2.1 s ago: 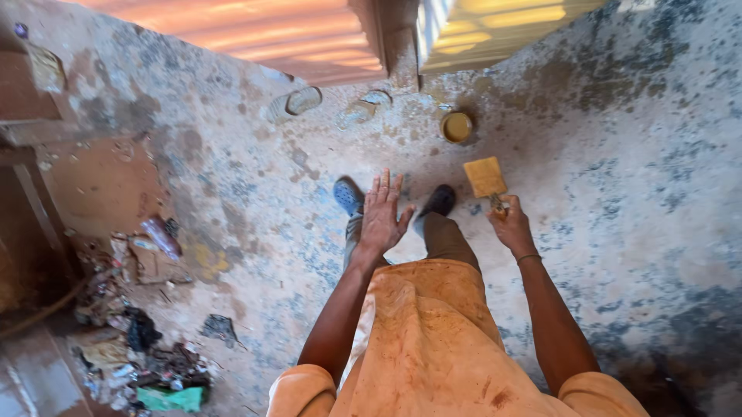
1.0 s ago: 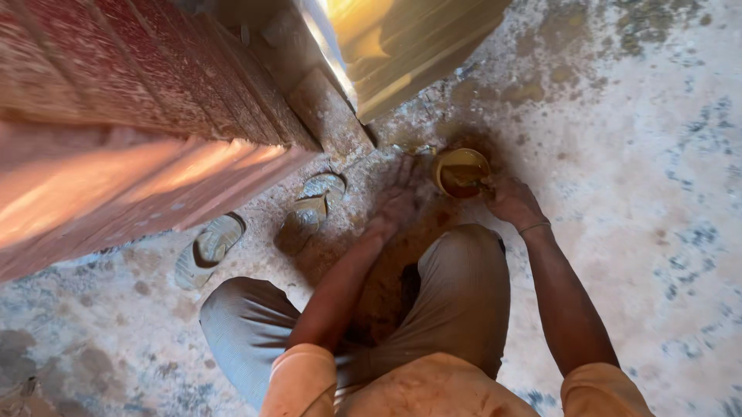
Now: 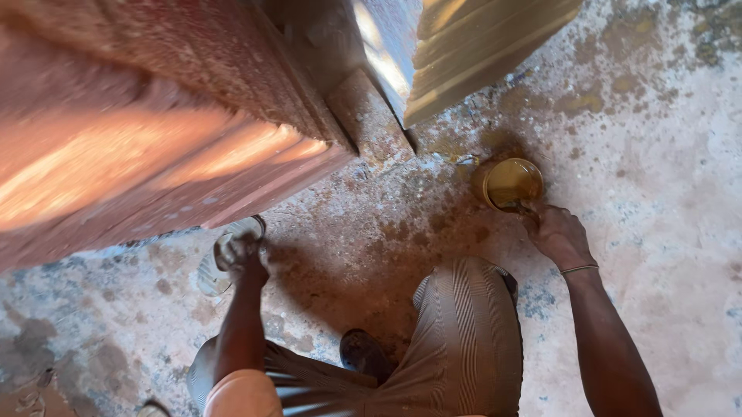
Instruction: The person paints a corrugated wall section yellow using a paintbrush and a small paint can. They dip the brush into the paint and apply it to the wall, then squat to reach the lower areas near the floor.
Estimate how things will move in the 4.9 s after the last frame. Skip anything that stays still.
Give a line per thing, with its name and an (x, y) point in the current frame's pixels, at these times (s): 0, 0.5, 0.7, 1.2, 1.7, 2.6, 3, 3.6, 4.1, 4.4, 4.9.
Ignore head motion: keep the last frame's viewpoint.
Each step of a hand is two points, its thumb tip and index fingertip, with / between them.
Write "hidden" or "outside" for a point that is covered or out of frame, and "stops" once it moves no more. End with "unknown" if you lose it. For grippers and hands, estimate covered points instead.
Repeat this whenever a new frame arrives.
wide paintbrush: (514, 198) (514, 188) (523, 194) (505, 163) (293, 184) (310, 193) (327, 200) (390, 166) (339, 202) (390, 169) (337, 194)
gray striped flip-flop: (230, 255) (209, 281) (224, 294) stops
left hand: (252, 264)/(257, 242) (277, 268)/(276, 258) (289, 246)/(284, 237) (286, 211)/(262, 195) (204, 232)/(211, 200) (208, 224)/(228, 193) (223, 213)/(237, 193) (244, 206)/(262, 204) (243, 208)/(256, 201) (248, 204)/(262, 206) (251, 205)/(264, 207)
right hand: (527, 220)/(532, 205) (534, 213)/(533, 199) (538, 217)/(540, 201) (536, 210)/(533, 186) (333, 213)/(327, 195) (333, 224)/(334, 219) (327, 229)/(329, 224) (383, 199)/(389, 193) (344, 224)/(339, 218) (386, 195)/(382, 198) (346, 221)/(343, 214)

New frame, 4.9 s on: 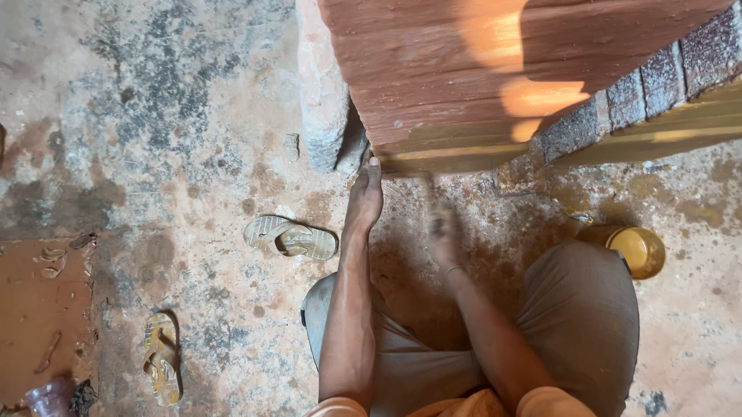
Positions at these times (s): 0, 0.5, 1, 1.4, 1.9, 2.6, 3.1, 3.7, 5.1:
wide paintbrush: (429, 189) (385, 218) (488, 191) (522, 184) (389, 176) (337, 184) (537, 149) (587, 174) (634, 278)
left hand: (373, 161)/(363, 169) (363, 159)/(364, 161) (362, 160)/(364, 160) (355, 155)/(366, 150) (338, 158)/(358, 147) (350, 156)/(368, 144) (355, 160)/(366, 154) (364, 162)/(366, 157) (377, 185)/(361, 155)
right hand: (426, 219)/(426, 211) (397, 240)/(394, 231) (467, 219)/(466, 217) (504, 223)/(506, 219) (411, 229)/(409, 216) (380, 239)/(376, 227) (512, 210)/(516, 204) (548, 226)/(560, 211) (637, 292)/(638, 298)

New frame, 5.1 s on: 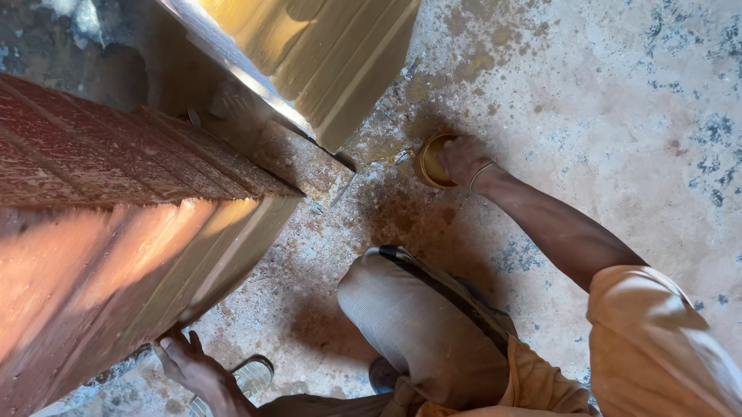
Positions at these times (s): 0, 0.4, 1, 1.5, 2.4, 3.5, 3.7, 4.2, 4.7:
wide paintbrush: (442, 159) (448, 168) (445, 170) (456, 163) (374, 164) (202, 249) (263, 243) (287, 255) (289, 264)
left hand: (162, 342)/(149, 328) (168, 341)/(154, 329) (167, 344)/(155, 332) (174, 344)/(163, 335) (189, 338)/(200, 314) (161, 368)/(173, 335) (162, 364)/(174, 332) (176, 352)/(186, 325) (178, 351)/(189, 323)
right hand: (453, 165)/(460, 166) (463, 177)/(459, 164) (481, 194)/(478, 179) (482, 196)/(488, 177) (415, 200)/(412, 181) (258, 300)/(241, 271) (296, 273)/(292, 250) (295, 293)/(301, 284) (309, 281)/(310, 272)

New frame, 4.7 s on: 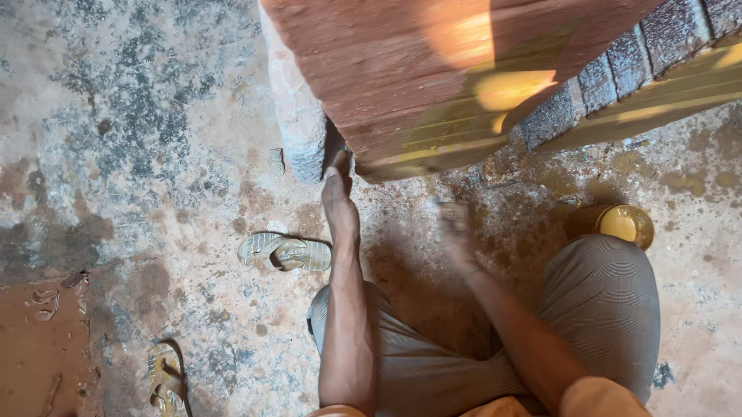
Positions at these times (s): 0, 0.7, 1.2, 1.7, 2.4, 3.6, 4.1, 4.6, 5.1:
wide paintbrush: (434, 185) (385, 206) (453, 183) (478, 173) (399, 183) (522, 161) (440, 156) (422, 167) (538, 147)
left hand: (329, 171)/(340, 153) (342, 168)/(346, 157) (348, 165)/(349, 159) (338, 164)/(345, 151) (342, 167)/(350, 150) (333, 168)/(351, 151) (317, 175)/(341, 151) stops
right hand: (439, 215)/(441, 208) (405, 236)/(402, 229) (443, 220)/(445, 218) (487, 224)/(483, 215) (420, 227)/(420, 214) (507, 216)/(513, 207) (454, 233)/(462, 202) (417, 247)/(438, 203) (544, 206)/(546, 191)

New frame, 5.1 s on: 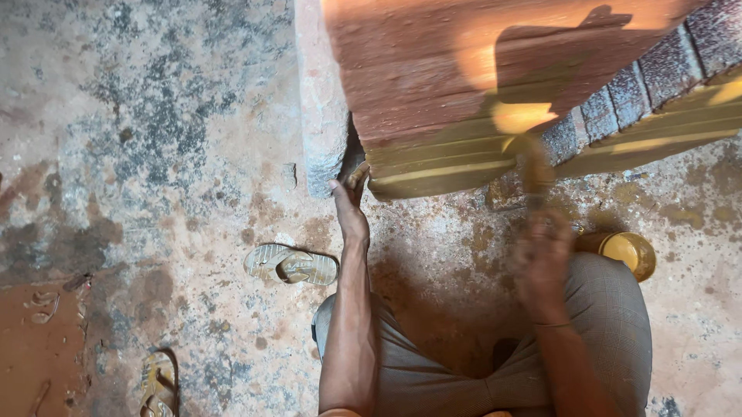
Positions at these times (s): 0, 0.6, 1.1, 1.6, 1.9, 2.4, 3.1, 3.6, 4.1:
wide paintbrush: (534, 171) (364, 220) (539, 196) (401, 201) (557, 194) (431, 203) (403, 217) (464, 199) (506, 201)
left hand: (329, 185)/(356, 165) (319, 203)/(330, 172) (336, 194)/(352, 171) (342, 197)/(347, 170) (358, 180)/(375, 165) (359, 180)/(370, 168) (359, 182)/(365, 167) (367, 177)/(365, 178) (366, 178)/(360, 179)
right hand: (540, 226)/(542, 212) (390, 264)/(387, 248) (516, 245)/(520, 239) (419, 258)/(424, 234) (542, 231)/(542, 227) (443, 247)/(443, 233) (418, 251)/(421, 237) (455, 228)/(453, 229) (484, 230)/(481, 230)

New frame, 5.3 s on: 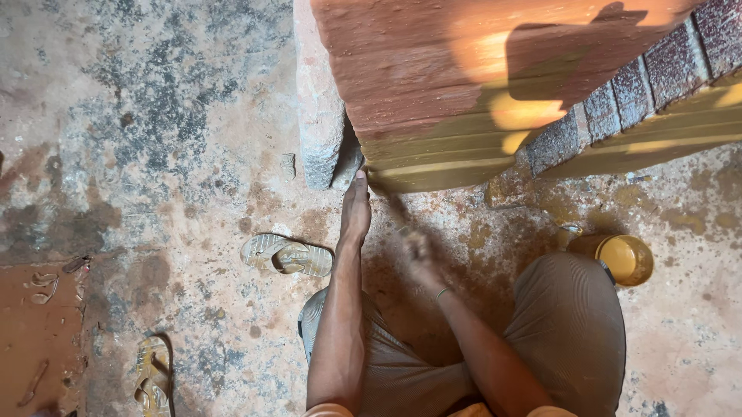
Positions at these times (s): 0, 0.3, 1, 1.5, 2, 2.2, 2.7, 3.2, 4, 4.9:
wide paintbrush: (395, 210) (495, 193) (504, 190) (421, 203) (418, 206) (446, 204) (407, 205) (515, 176) (502, 167) (402, 179)
left hand: (359, 171)/(359, 169) (360, 171)/(357, 173) (358, 166)/(359, 166) (343, 167)/(357, 158) (345, 166)/(348, 165) (347, 165)/(350, 165) (342, 165)/(351, 161) (344, 163)/(352, 158) (343, 167)/(352, 159) (350, 167)/(345, 164)
right hand: (406, 243)/(406, 237) (467, 221)/(466, 218) (484, 226)/(488, 223) (431, 243)/(431, 232) (421, 246)/(423, 232) (436, 238)/(439, 228) (418, 248)/(419, 235) (496, 227)/(498, 219) (481, 239)/(487, 222) (446, 250)/(440, 228)

